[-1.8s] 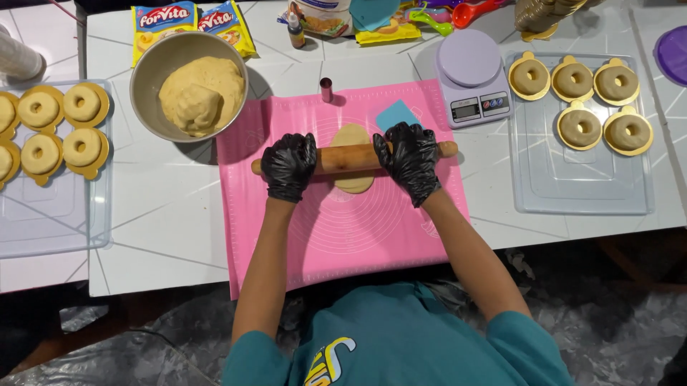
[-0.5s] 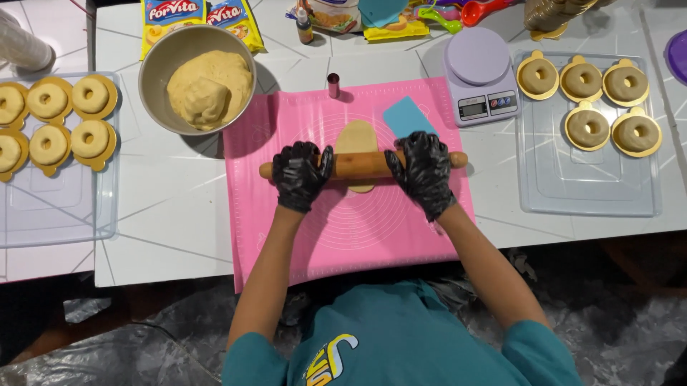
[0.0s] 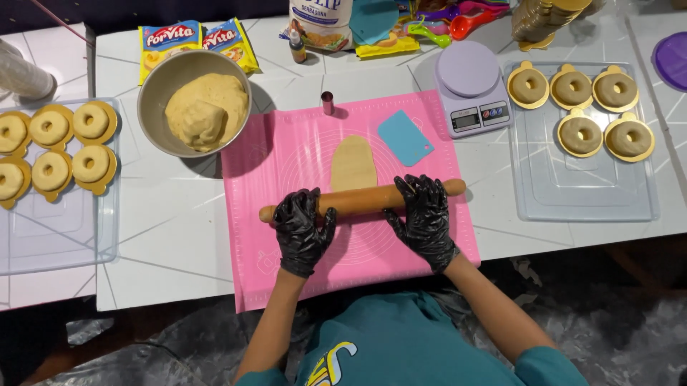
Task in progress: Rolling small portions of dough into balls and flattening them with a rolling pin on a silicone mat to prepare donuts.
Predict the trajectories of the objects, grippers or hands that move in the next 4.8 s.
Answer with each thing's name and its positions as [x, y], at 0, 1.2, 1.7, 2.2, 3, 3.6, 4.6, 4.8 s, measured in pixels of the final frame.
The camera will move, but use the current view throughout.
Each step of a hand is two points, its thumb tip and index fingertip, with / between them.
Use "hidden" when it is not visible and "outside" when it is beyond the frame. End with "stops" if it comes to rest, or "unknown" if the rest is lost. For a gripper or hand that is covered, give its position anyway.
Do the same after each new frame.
wooden rolling pin: [362, 202] [359, 191] [356, 176] [362, 192] [355, 177] [357, 186] [353, 161] [352, 163]
left hand: [328, 207]/[317, 188] [326, 189]/[319, 179] [326, 159]/[312, 169] [337, 203]/[321, 179] [331, 179]/[319, 165] [334, 200]/[319, 173] [327, 147]/[311, 159] [325, 152]/[311, 157]
right hand: [387, 210]/[396, 178] [381, 191]/[391, 165] [378, 160]/[395, 164] [382, 196]/[391, 165] [376, 179]/[384, 152] [377, 195]/[386, 164] [366, 149]/[387, 148] [371, 151]/[383, 145]

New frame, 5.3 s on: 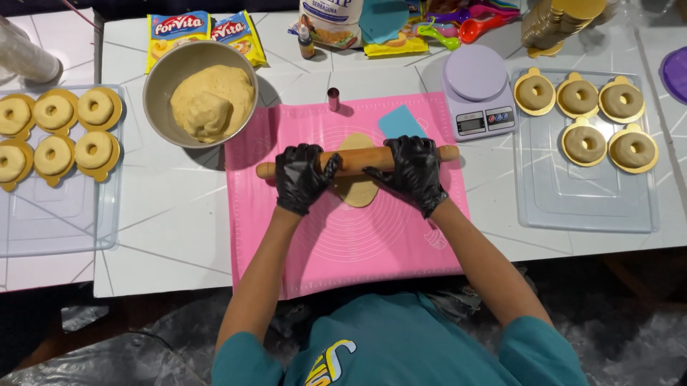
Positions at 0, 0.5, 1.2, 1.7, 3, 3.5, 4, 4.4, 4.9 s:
wooden rolling pin: [359, 162] [360, 175] [357, 160] [357, 141] [358, 164] [357, 145] [358, 146] [359, 158] [358, 140]
left hand: [338, 158]/[319, 153] [338, 192]/[326, 161] [333, 158]/[324, 149] [333, 128]/[319, 133] [345, 185]/[333, 153] [343, 137]/[330, 129] [342, 141]/[327, 138] [346, 174]/[335, 142] [339, 132]/[330, 122]
right hand: [368, 174]/[385, 145] [377, 188]/[392, 154] [374, 161]/[383, 133] [367, 128]/[389, 129] [370, 194]/[383, 155] [366, 136]/[378, 114] [366, 143]/[381, 132] [371, 167]/[378, 134] [358, 128]/[380, 121]

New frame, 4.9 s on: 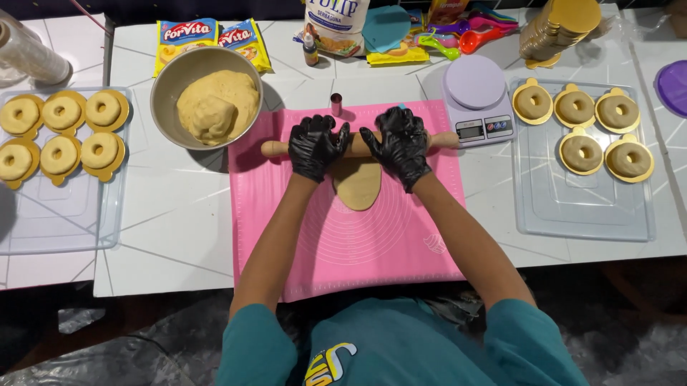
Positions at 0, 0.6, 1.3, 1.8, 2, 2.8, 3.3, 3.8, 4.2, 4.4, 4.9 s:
wooden rolling pin: [360, 145] [358, 146] [359, 139] [362, 172] [359, 168] [362, 190] [363, 149] [367, 195] [362, 163] [365, 192] [367, 203]
left hand: [341, 137]/[333, 127] [341, 133]/[329, 115] [344, 122]/[318, 92] [349, 204]/[327, 171] [341, 181]/[323, 146] [344, 227]/[316, 197] [343, 125]/[314, 100] [344, 221]/[325, 189] [331, 134]/[302, 107] [336, 199]/[318, 170] [341, 236]/[339, 218]
right hand: [360, 133]/[381, 127] [364, 134]/[379, 105] [365, 122]/[381, 90] [378, 195]/[388, 163] [378, 166]/[385, 138] [387, 201]/[397, 173] [380, 108]/[397, 85] [389, 199]/[396, 167] [383, 130]/[393, 101] [387, 199]/[390, 164] [388, 215]/[389, 184]

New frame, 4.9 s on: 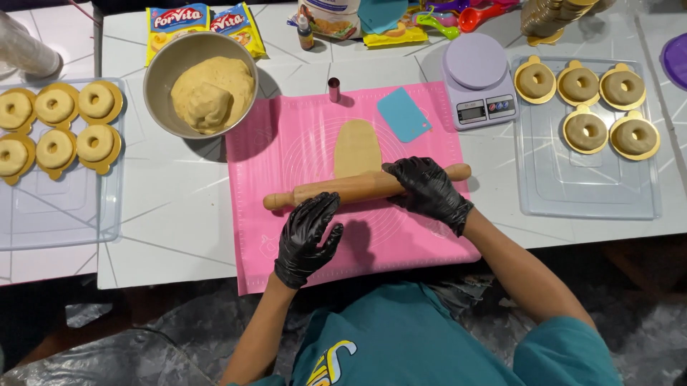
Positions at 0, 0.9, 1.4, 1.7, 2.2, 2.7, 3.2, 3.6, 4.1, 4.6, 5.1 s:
wooden rolling pin: [366, 188] [361, 53] [345, 62] [341, 57] stops
light blue dough scraper: [404, 115] [404, 115] [404, 115] [404, 115] [395, 112] [335, 168] [329, 181] [355, 174] [392, 167] [372, 170] [331, 179]
left hand: [341, 221]/[339, 202] [277, 199]/[276, 186] [278, 199]/[277, 186] [280, 197]/[280, 186] [311, 178]/[296, 154] [299, 164]/[296, 137] stops
right hand: [388, 199]/[388, 167] [386, 66]/[388, 34] [356, 76]/[358, 43] [367, 37]/[368, 17] [389, 131]/[412, 93] [342, 177]/[339, 174] [339, 189]/[341, 186] [367, 182]/[361, 176] [405, 174]/[393, 165] [382, 177]/[370, 167] [345, 188]/[337, 181]

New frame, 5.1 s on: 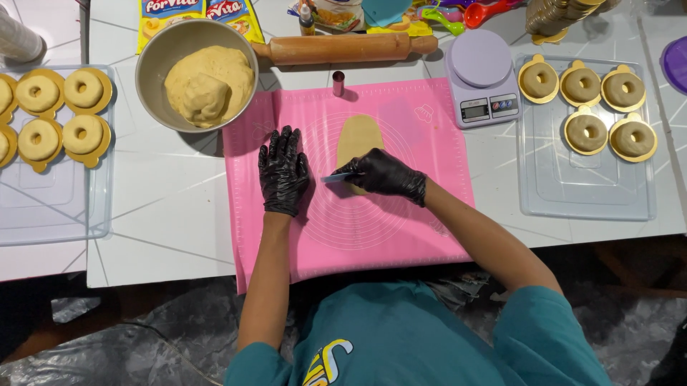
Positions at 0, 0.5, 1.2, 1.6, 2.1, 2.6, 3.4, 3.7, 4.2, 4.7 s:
light blue dough scraper: [339, 178] [402, 166] [435, 131] stops
large flattened dough piece: [359, 143] [359, 143] [359, 143] [359, 143] [359, 143] [362, 149] [364, 157] [358, 162] [357, 162] [372, 166]
right hand: [349, 185]/[340, 177] [410, 170]/[402, 162] [475, 111]/[500, 91] [480, 125]/[500, 103] [454, 119]/[462, 102] [361, 122]/[370, 108] [375, 140]/[375, 137] [363, 158]/[357, 152] [351, 153]/[346, 141] [379, 139]/[373, 139]

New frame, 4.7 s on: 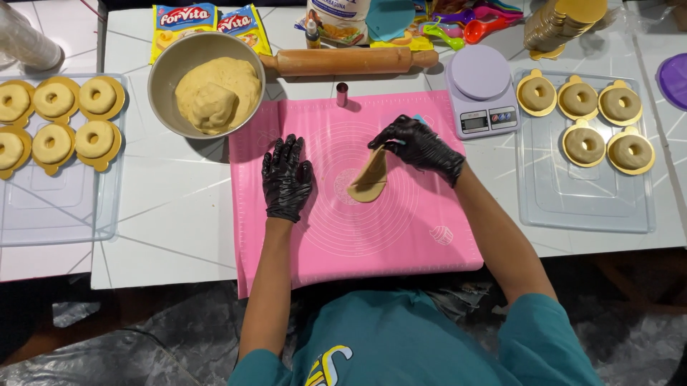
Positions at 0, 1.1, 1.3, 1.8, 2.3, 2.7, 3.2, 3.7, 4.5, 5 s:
large flattened dough piece: [371, 170] [492, 60] [490, 70] [481, 73] stops
left hand: [305, 165]/[300, 140] [303, 163]/[301, 139] [303, 164]/[300, 140] [303, 164]/[300, 139] [304, 162]/[300, 139] [304, 163]/[300, 140] [305, 166]/[300, 141] [306, 166]/[300, 140] [306, 167]/[301, 142] [369, 192]/[378, 171]
right hand: [379, 146]/[373, 146] [515, 38]/[508, 31] [516, 48]/[502, 37] [493, 55]/[494, 54] [506, 52]/[511, 54] [512, 46]/[505, 46] [449, 88]/[450, 91] [382, 147]/[379, 146] [388, 152]/[390, 142] [414, 145]/[424, 123]

